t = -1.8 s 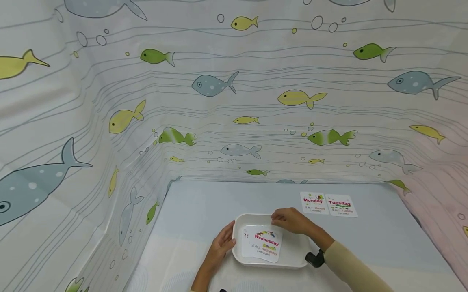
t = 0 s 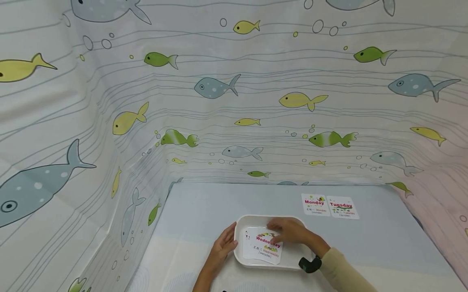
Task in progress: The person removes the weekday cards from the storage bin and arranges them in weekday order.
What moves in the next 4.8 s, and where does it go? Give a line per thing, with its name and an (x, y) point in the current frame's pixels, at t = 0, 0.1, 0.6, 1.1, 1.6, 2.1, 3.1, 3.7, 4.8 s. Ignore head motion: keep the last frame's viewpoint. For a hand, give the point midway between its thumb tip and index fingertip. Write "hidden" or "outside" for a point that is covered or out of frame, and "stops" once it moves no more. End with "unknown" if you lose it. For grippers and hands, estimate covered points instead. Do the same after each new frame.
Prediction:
right hand: (264, 237) (264, 238) (263, 244) (262, 245) (263, 245) (266, 247) (265, 248) (263, 243) (268, 232)

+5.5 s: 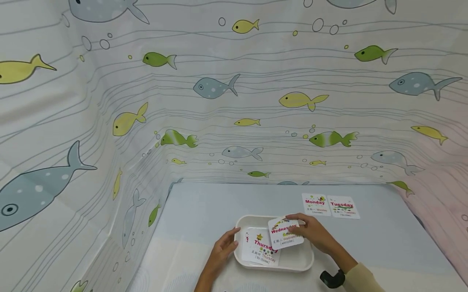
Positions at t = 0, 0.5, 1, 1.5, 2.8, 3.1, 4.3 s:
Wednesday card: (286, 232) (294, 224) (307, 216) (318, 213) (358, 202) (364, 200) (368, 206)
right hand: (283, 223) (295, 218) (310, 210) (321, 207) (366, 199) (372, 197) (374, 205)

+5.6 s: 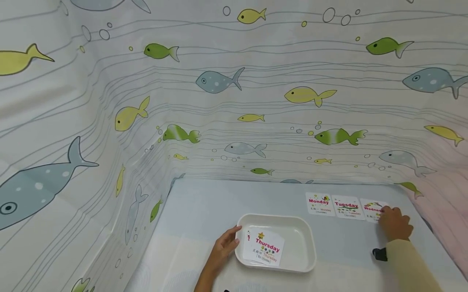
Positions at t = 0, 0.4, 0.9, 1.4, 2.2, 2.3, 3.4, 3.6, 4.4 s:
right hand: (384, 216) (385, 218) (389, 220) (370, 220) (324, 215) (320, 213) (286, 217) (282, 218) (272, 220)

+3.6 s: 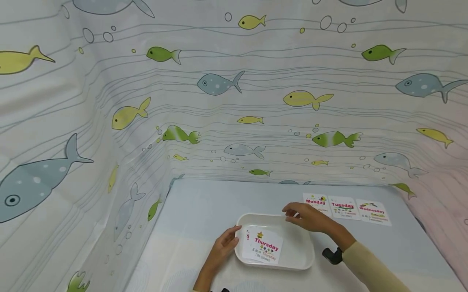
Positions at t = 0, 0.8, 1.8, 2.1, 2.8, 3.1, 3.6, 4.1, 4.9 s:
right hand: (280, 218) (270, 219) (261, 226) (261, 230) (257, 242) (257, 245) (256, 244) (260, 247) (262, 234)

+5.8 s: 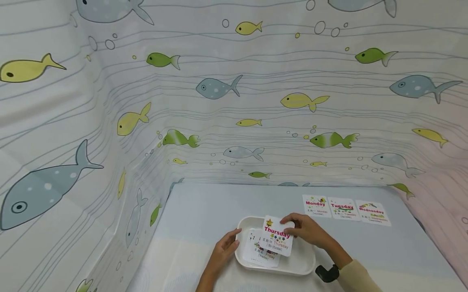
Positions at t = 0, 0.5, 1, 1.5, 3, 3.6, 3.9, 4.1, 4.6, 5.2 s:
Thursday card: (277, 235) (293, 227) (315, 225) (328, 231) (320, 233) stops
right hand: (279, 228) (295, 219) (314, 216) (329, 222) (320, 229) stops

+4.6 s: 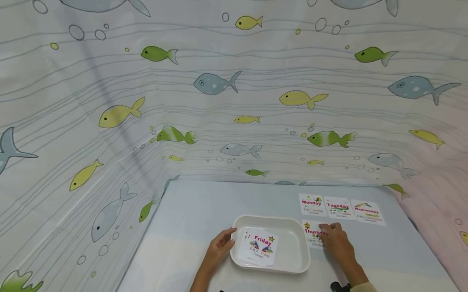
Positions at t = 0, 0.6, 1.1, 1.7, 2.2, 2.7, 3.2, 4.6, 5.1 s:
right hand: (318, 233) (318, 233) (318, 233) (320, 233) (319, 230) (300, 224) (284, 223) (258, 230) (258, 234)

